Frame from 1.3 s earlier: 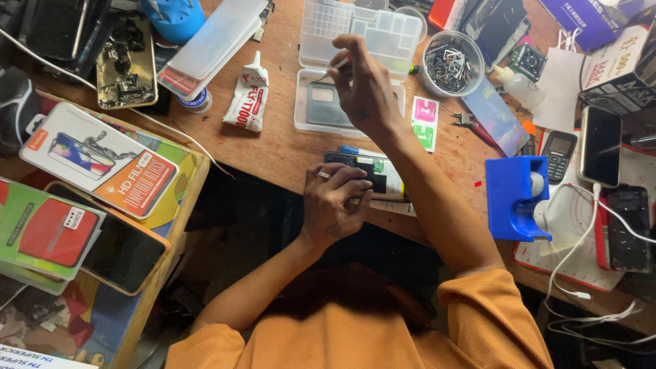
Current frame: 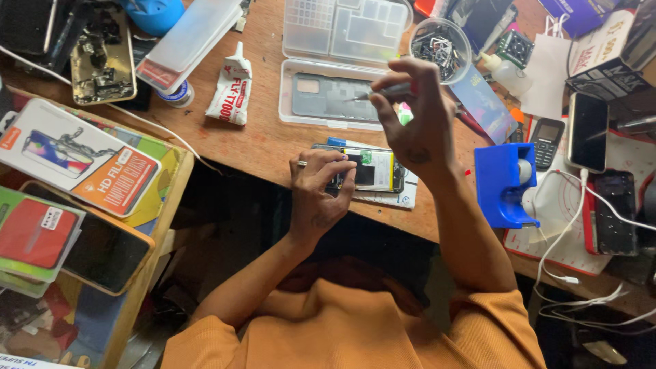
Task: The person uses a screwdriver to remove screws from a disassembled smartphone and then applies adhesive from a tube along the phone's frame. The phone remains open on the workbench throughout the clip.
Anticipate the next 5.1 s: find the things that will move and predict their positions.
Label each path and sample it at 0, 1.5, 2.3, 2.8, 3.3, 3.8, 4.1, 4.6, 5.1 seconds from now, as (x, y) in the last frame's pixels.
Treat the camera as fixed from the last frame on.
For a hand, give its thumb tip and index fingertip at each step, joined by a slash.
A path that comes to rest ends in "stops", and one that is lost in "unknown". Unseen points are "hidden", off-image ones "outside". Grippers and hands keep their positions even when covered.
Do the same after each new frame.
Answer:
small red-handled screwdriver: (387, 93) (444, 154) (450, 157) (446, 153) (441, 151) (435, 144) (427, 140) (431, 137) (435, 111)
left hand: (352, 172)/(351, 166) (393, 167)/(399, 148) (391, 164)/(401, 153) (391, 162)/(397, 151) (389, 165)/(397, 151) (405, 181)/(399, 158) stops
right hand: (375, 95)/(395, 66) (431, 158)/(453, 135) (437, 161)/(459, 138) (432, 157)/(454, 135) (428, 155)/(447, 131) (416, 145)/(422, 113) (420, 137)/(413, 111) (417, 132)/(428, 118) (422, 110)/(440, 101)

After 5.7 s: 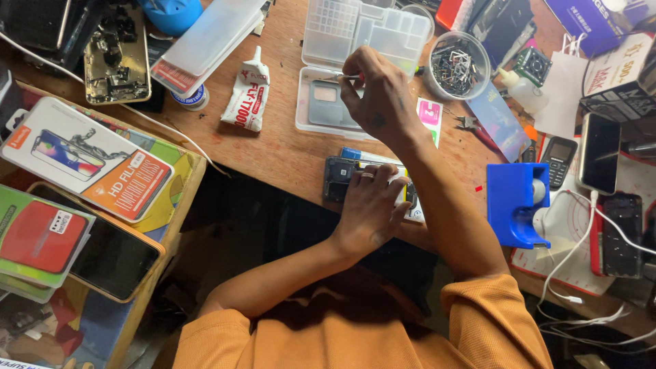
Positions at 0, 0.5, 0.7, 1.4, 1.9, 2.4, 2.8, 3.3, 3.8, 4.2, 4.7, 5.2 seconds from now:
small red-handled screwdriver: (344, 77) (346, 75) (371, 83) (479, 182) (464, 181) (463, 181) (469, 180) (461, 179) (453, 164) stops
left hand: (407, 206)/(406, 180) (406, 207)/(403, 180) (411, 206)/(405, 180) (410, 187)/(412, 173) (405, 182)/(412, 169) (408, 181)/(417, 167) (403, 184)/(415, 168) (409, 188)/(412, 167) (414, 190)/(414, 163) stops
right hand: (342, 79)/(351, 73) (342, 75)/(352, 71) (364, 83)/(377, 77) (467, 183)/(480, 176) (455, 181)/(467, 176) (454, 181)/(466, 177) (459, 181)/(473, 177) (453, 179)/(466, 173) (439, 159)/(449, 139) (448, 159)/(450, 140) (444, 152)/(447, 145) (439, 167)/(455, 151)

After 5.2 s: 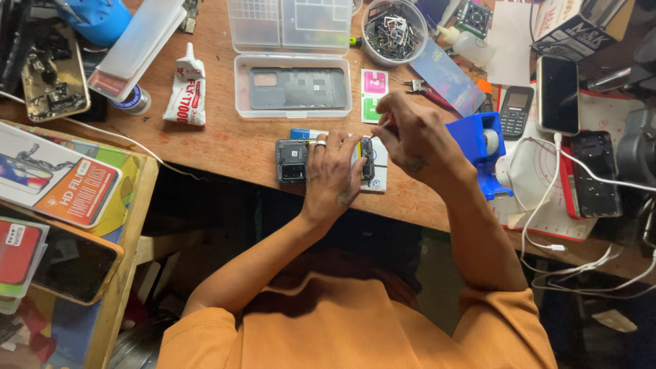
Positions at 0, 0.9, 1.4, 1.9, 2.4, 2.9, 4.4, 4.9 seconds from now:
small red-handled screwdriver: (383, 125) (250, 46) (303, 70) (415, 154) (409, 151) (407, 151) (402, 148) (388, 147)
left hand: (364, 160)/(358, 135) (333, 169)/(336, 148) (331, 154)/(326, 136) (356, 157)/(366, 147) (357, 157)/(366, 143) (357, 164)/(366, 150) (355, 164)/(362, 141) (356, 164)/(362, 140)
right hand: (373, 129)/(383, 109) (245, 50)/(247, 37) (297, 73)/(304, 60) (403, 156)/(416, 144) (398, 154)/(410, 144) (397, 154)/(408, 142) (393, 150)/(403, 138) (372, 149)/(381, 122)

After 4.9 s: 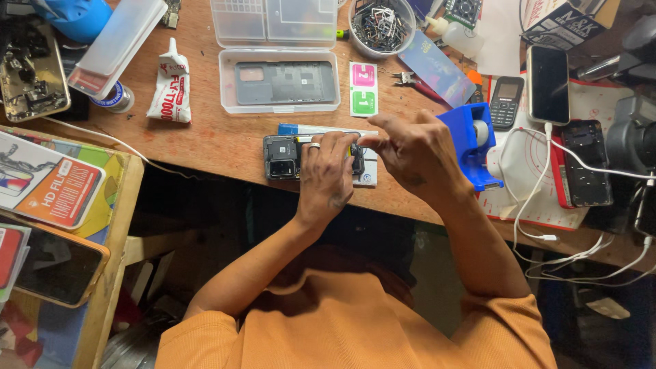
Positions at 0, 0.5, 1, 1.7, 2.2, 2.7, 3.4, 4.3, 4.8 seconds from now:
small red-handled screwdriver: (379, 141) (375, 142) (373, 140) (270, 55) (247, 48) (318, 75) (398, 139) stops
left hand: (349, 160)/(354, 135) (349, 159)/(354, 135) (347, 158)/(354, 134) (348, 167)/(350, 142) (349, 166)/(350, 137) (354, 168)/(356, 147) (358, 171)/(361, 158) stops
right hand: (364, 144)/(372, 117) (365, 134)/(364, 114) (361, 146)/(372, 118) (258, 57)/(270, 46) (237, 50)/(246, 42) (317, 81)/(330, 72) (389, 143)/(400, 135) stops

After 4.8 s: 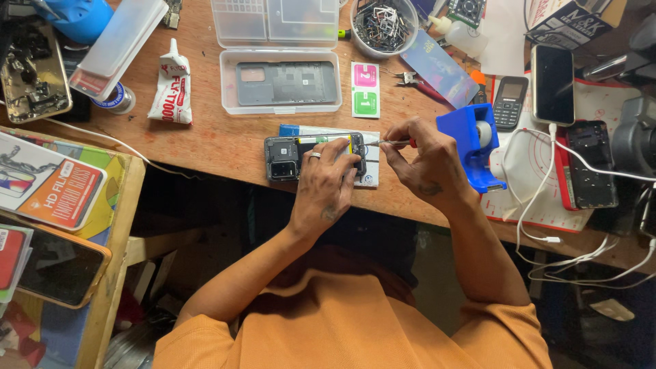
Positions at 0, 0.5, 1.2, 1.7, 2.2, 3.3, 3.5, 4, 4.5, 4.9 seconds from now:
small red-handled screwdriver: (393, 142) (381, 141) (377, 137) (377, 137) (317, 76) (299, 76) (370, 110) (393, 166) stops
left hand: (354, 173)/(357, 160) (354, 174)/(357, 160) (354, 175)/(356, 161) (348, 171)/(354, 155) (345, 164)/(337, 161) (296, 155)/(295, 146) (310, 152)/(320, 141) (350, 181)/(354, 136) stops
right hand: (384, 146)/(394, 138) (372, 148)/(379, 135) (365, 124)/(359, 103) (361, 134)/(370, 119) (307, 82)/(324, 69) (292, 83)/(302, 71) (354, 112)/(369, 99) (384, 170)/(393, 161) (381, 172)/(391, 162) (380, 173)/(390, 164)

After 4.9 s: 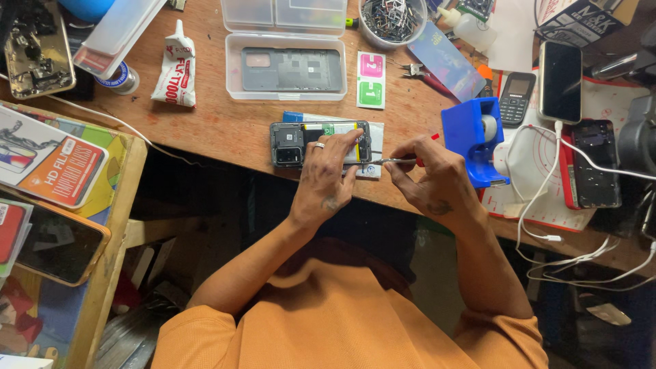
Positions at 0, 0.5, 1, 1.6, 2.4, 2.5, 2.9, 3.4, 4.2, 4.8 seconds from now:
small red-handled screwdriver: (399, 161) (399, 160) (386, 160) (378, 152) (379, 151) (373, 147) (380, 153) (325, 71) (294, 38) (318, 30)
right hand: (387, 164)/(397, 155) (388, 163)/(399, 154) (369, 166)/(382, 141) (369, 161)/(374, 147) (377, 151)/(376, 133) (367, 150)/(368, 135) (371, 159)/(376, 142) (323, 76)/(331, 67) (289, 50)/(286, 28) (314, 30)/(319, 16)

